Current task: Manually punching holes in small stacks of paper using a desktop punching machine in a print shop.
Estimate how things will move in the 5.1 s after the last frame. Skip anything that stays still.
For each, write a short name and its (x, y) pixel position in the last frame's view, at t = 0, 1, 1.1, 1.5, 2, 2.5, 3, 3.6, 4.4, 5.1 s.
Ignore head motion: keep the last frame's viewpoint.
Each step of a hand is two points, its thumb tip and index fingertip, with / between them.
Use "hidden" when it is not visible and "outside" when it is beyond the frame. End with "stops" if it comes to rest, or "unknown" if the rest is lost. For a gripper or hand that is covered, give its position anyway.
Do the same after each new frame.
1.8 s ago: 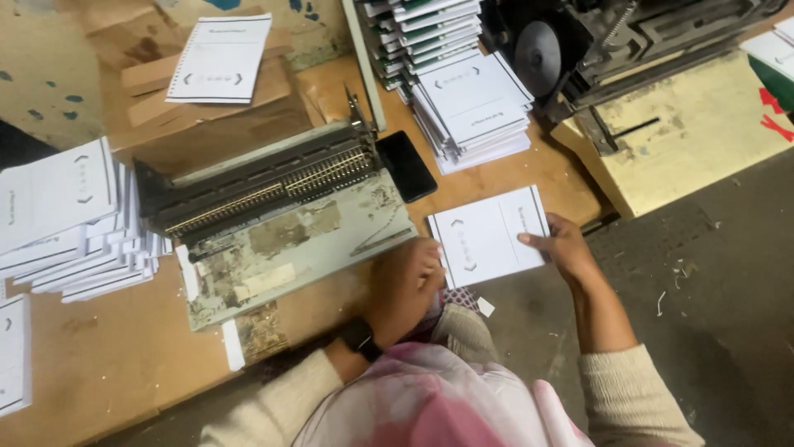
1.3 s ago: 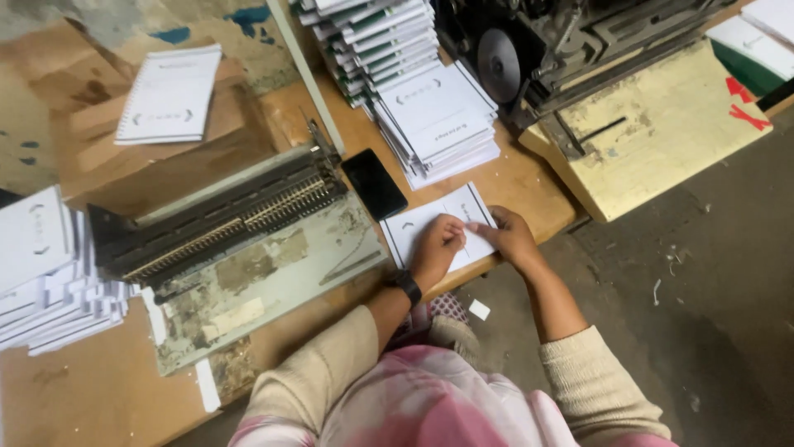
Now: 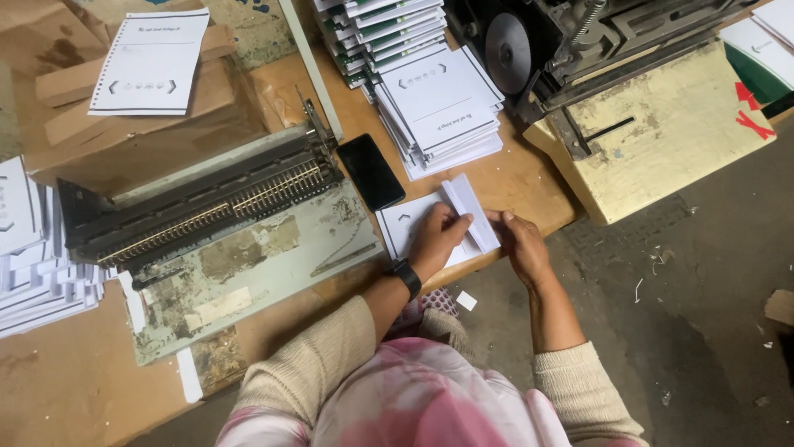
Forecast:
paper stack with printed cover page: (434, 226) (438, 224) (450, 225) (399, 241) (257, 256) (249, 254) (249, 241) (212, 259) (201, 263) (201, 265)
metal lever of the punching machine: (306, 60) (306, 60) (306, 60) (306, 60) (306, 60) (306, 60) (306, 60) (306, 60) (326, 27) (381, 110)
left hand: (471, 216)/(458, 220) (461, 249)/(458, 228) (456, 264)/(457, 246) (355, 318)/(358, 309) (250, 306)/(254, 295) (237, 301)/(241, 293) (235, 277)/(233, 270) (194, 298)/(184, 285) (189, 299)/(187, 285) (187, 304)/(187, 285)
right hand: (506, 212)/(485, 211) (488, 230)/(493, 217) (504, 232)/(510, 220) (458, 245)/(459, 230) (299, 250)/(307, 234) (284, 255)/(295, 238) (279, 230)/(285, 214) (239, 239)/(250, 224) outside (346, 132)/(381, 87)

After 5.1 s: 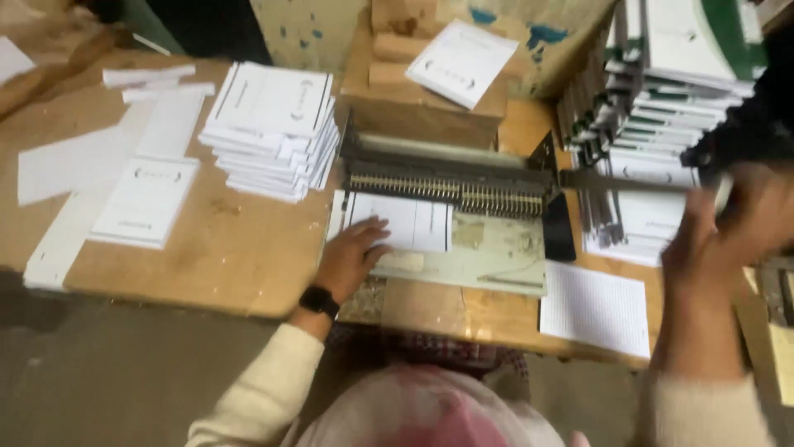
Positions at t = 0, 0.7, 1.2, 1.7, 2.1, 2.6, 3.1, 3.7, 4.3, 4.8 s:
paper stack with printed cover page: (398, 223) (396, 219) (396, 218) (246, 247) (247, 273) stops
small stack of lined sheets: (595, 308) (595, 308) (595, 308) (595, 308) (595, 308) (595, 308) (595, 308) (589, 298) (588, 300) (626, 315)
metal lever of the punching machine: (639, 185) (600, 128) stops
left hand: (388, 248)/(390, 234) (385, 244)/(388, 237) (377, 247)/(388, 238) (216, 278)/(219, 280) (217, 304)/(213, 300) (495, 297)/(491, 262) (617, 326)/(622, 312) (647, 302)/(617, 300) (629, 302)/(612, 304) (623, 376)/(626, 371)
right hand: (704, 200)/(727, 178) (485, 239)/(482, 221) (480, 228)/(484, 204) (516, 259)/(508, 244) (630, 314)/(633, 307) (650, 346)/(653, 342) (651, 341)/(650, 340) (638, 343)/(645, 336) (639, 351)/(674, 331) (682, 362)/(702, 352)

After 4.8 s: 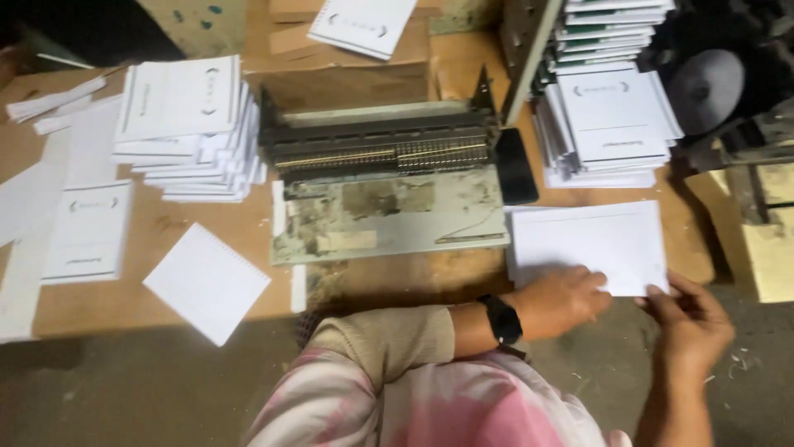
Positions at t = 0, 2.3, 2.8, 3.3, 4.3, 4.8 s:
small stack of lined sheets: (591, 250) (340, 203) (338, 199) (337, 205) (349, 202) (336, 204)
metal lever of the punching machine: (535, 55) hidden (549, 192) (541, 159) (519, 72) (519, 72)
left hand: (593, 311)/(595, 306) (339, 230)/(336, 218) (333, 227)/(332, 214) (334, 232)/(331, 219) (327, 196)/(311, 171) (343, 222)/(343, 197)

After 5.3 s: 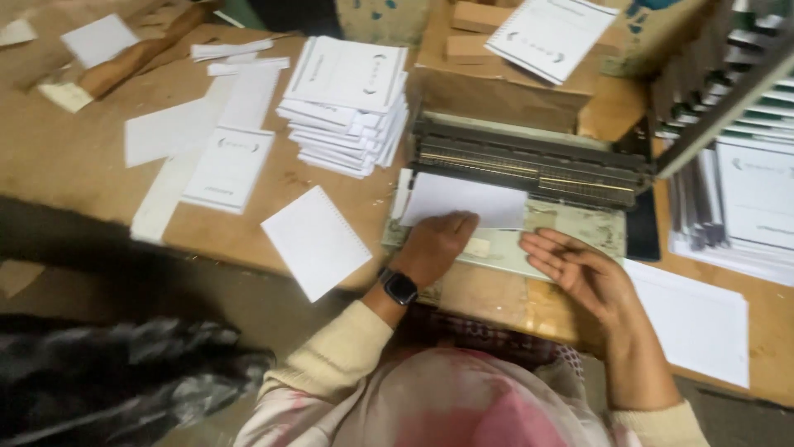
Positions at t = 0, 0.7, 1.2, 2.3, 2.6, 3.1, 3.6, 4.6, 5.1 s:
small stack of lined sheets: (464, 204) (316, 239) (317, 239) (311, 244) stops
small stack of lined sheets: (692, 323) (692, 323) (692, 323) (692, 323) (689, 314) (686, 317) (681, 316) (678, 319) (672, 315)
left hand: (463, 227)/(475, 214) (288, 244)/(281, 238) (281, 247)/(265, 241) (665, 362)/(686, 347) (661, 359)/(680, 335) (655, 353)/(669, 329) (672, 349)/(665, 335) (741, 324)/(711, 321) (722, 321)/(702, 321)
right hand: (567, 259)/(538, 230) (562, 257)/(539, 233) (563, 259)/(541, 235) (754, 385)/(761, 378) (727, 373)/(745, 362) (725, 377)/(753, 364) (726, 357)/(736, 358) (723, 368)/(740, 373) (725, 372)/(753, 370)

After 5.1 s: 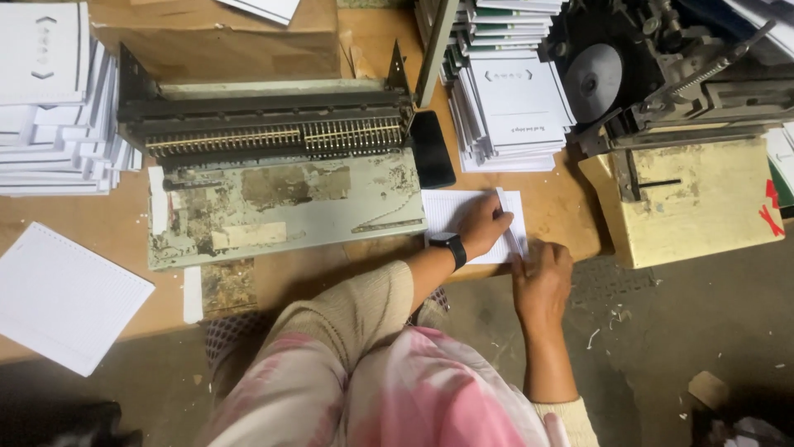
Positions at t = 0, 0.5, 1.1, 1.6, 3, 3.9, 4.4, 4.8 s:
small stack of lined sheets: (471, 226) (499, 228) (334, 208) (283, 183) (232, 189) (230, 199) stops
metal lever of the punching machine: (435, 50) (435, 50) (435, 50) (435, 50) hidden outside (448, 14) (448, 14)
left hand: (511, 216)/(499, 220) (516, 277)/(518, 265) (344, 258)/(351, 251) (282, 213)/(289, 210) (243, 219)/(239, 206) (242, 228)/(234, 214) stops
right hand: (517, 258)/(534, 249) (545, 257)/(560, 251) (401, 235)/(409, 206) (351, 201)/(356, 179) unknown

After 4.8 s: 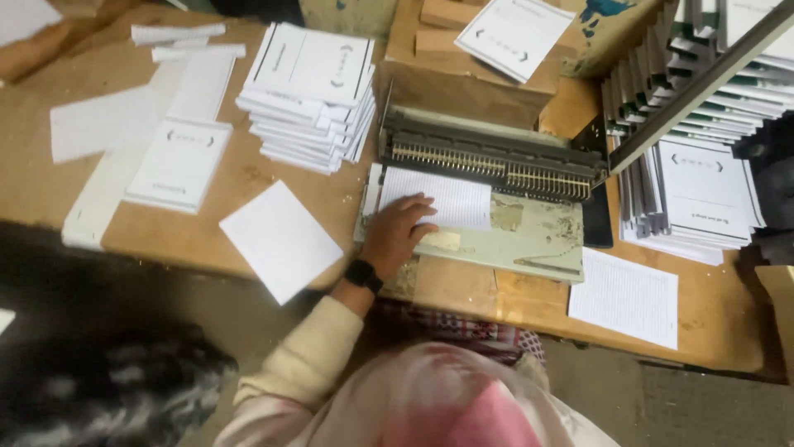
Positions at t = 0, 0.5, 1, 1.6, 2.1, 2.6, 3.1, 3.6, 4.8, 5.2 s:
small stack of lined sheets: (434, 199) (439, 200) (442, 206) (433, 205) (438, 196) (281, 240) stops
left hand: (438, 227)/(435, 213) (447, 205)/(441, 188) (437, 197)/(420, 164) (445, 228)/(449, 201) (392, 220)/(407, 210) (260, 248)/(245, 239) (363, 232)/(357, 213) (663, 308)/(676, 295) (690, 299)/(660, 289) (683, 296)/(661, 293)

